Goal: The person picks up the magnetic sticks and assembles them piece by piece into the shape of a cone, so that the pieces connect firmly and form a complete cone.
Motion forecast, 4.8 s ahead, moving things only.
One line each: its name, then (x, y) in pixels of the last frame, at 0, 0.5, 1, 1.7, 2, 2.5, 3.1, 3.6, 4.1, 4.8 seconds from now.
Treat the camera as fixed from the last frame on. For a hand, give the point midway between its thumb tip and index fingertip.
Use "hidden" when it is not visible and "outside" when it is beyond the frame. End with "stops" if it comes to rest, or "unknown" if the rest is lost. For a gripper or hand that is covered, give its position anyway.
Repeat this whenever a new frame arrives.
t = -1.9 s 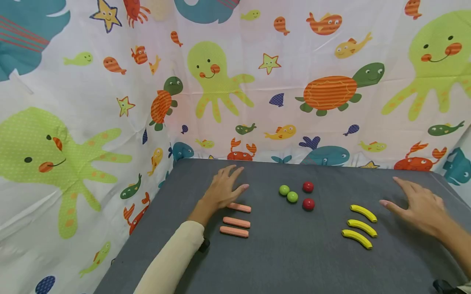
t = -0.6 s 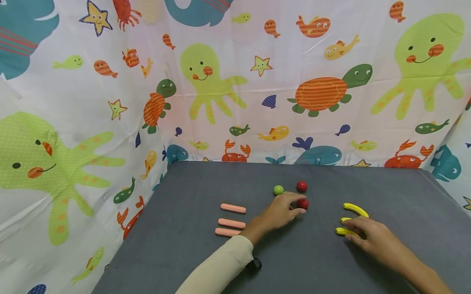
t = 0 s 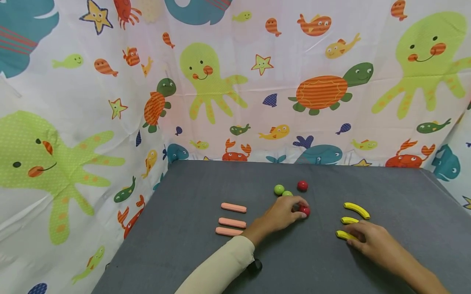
red magnetic ball: (304, 211) (301, 212) (295, 214) (298, 221) (301, 224) (302, 226) (302, 226) (300, 224) (304, 229) (304, 236)
curved yellow magnetic stick: (350, 237) (346, 236) (332, 230) (320, 229) (320, 231) (320, 234) (322, 240) (308, 244) (298, 243) hidden
left hand: (308, 210) (306, 212) (301, 214) (304, 221) (306, 224) (305, 225) (301, 231) (303, 238) (300, 241) (302, 235)
right hand: (344, 236) (341, 236) (327, 230) (315, 231) (315, 231) (315, 234) (307, 226) (301, 224) (302, 229) (303, 232)

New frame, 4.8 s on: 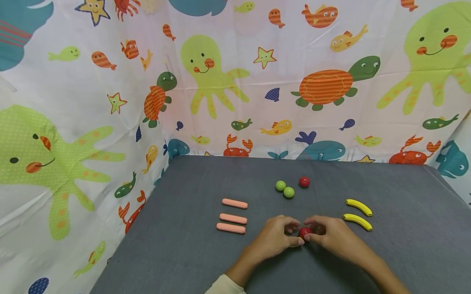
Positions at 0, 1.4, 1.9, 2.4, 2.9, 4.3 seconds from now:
curved yellow magnetic stick: (359, 220) (356, 220) (357, 220) (345, 215) (328, 216) (313, 224)
right hand: (305, 230) (348, 211) (353, 219) (342, 214) (326, 212) (311, 218)

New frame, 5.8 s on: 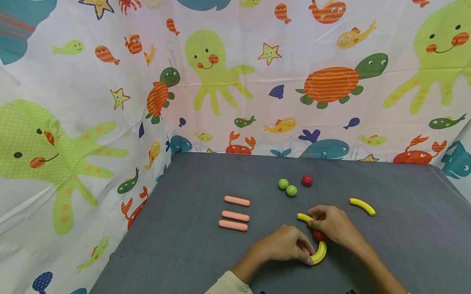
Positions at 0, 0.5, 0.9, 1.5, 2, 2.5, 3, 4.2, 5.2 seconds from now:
curved yellow magnetic stick: (319, 255) (319, 256) (319, 256) (319, 256) (319, 256) (319, 256) (314, 255) (308, 254) (307, 253)
green magnetic ball: (291, 190) (291, 190) (291, 190) (292, 190) (292, 200) (290, 201) (288, 201) (296, 209) (296, 210)
left hand: (314, 257) (307, 223) (297, 194) (299, 190) (297, 198) (296, 198) (293, 199) (300, 208) (299, 226)
right hand: (307, 218) (309, 219) (308, 219) (308, 218) (308, 219) (308, 220) (308, 216) (307, 216) (302, 208)

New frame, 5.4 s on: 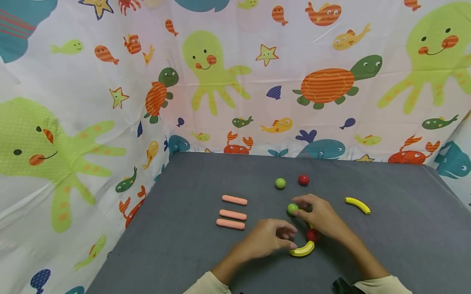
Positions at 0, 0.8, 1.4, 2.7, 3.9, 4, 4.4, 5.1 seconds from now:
red magnetic ball: (313, 235) (311, 241) (302, 243) (276, 222) hidden hidden hidden hidden
curved yellow magnetic stick: (303, 251) (297, 249) (285, 240) (273, 208) stops
curved yellow magnetic stick: (311, 225) (315, 228) (317, 234) (292, 233) hidden hidden hidden hidden
green magnetic ball: (292, 209) (300, 211) (313, 217) (308, 228) stops
left hand: (298, 239) (290, 240) (281, 225) (279, 199) (310, 224) (311, 225) stops
right hand: (294, 206) (297, 208) (309, 213) (307, 227) (334, 185) (339, 185) (347, 187) (351, 195)

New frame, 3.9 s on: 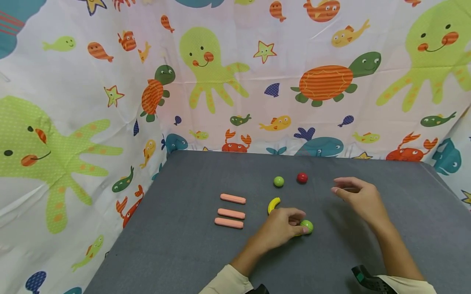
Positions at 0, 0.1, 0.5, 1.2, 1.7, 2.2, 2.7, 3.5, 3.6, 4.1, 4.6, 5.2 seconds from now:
curved yellow magnetic stick: (355, 202) (355, 202) (355, 202) (352, 199) (353, 203) (348, 202) (336, 202) (315, 210) stops
left hand: (308, 222) (309, 223) (308, 224) (309, 226) (309, 224) (308, 223) (308, 224) (308, 225) (308, 225) (308, 225) (290, 204) (279, 207)
right hand: (332, 184) (337, 183) (345, 185) (349, 193) (351, 198) (347, 199) (333, 198) (312, 205) (312, 205) (311, 206) (311, 208) (313, 210)

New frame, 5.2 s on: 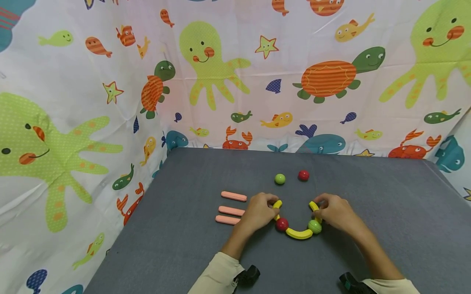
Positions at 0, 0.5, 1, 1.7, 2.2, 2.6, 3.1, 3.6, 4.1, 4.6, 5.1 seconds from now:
red magnetic ball: (282, 225) (297, 235) stops
curved yellow magnetic stick: (276, 209) (285, 220) stops
curved yellow magnetic stick: (299, 234) (316, 238) stops
green magnetic ball: (315, 226) (325, 223) stops
green magnetic ball: (280, 179) (280, 179) (280, 179) (280, 179) (280, 179) (280, 179) (281, 179) (282, 185) (282, 186) (285, 190) (291, 196)
left hand: (280, 205) (289, 212) (291, 211) (289, 206) (281, 181) (280, 175) (286, 180) (287, 184) (287, 185) (291, 189) (295, 194)

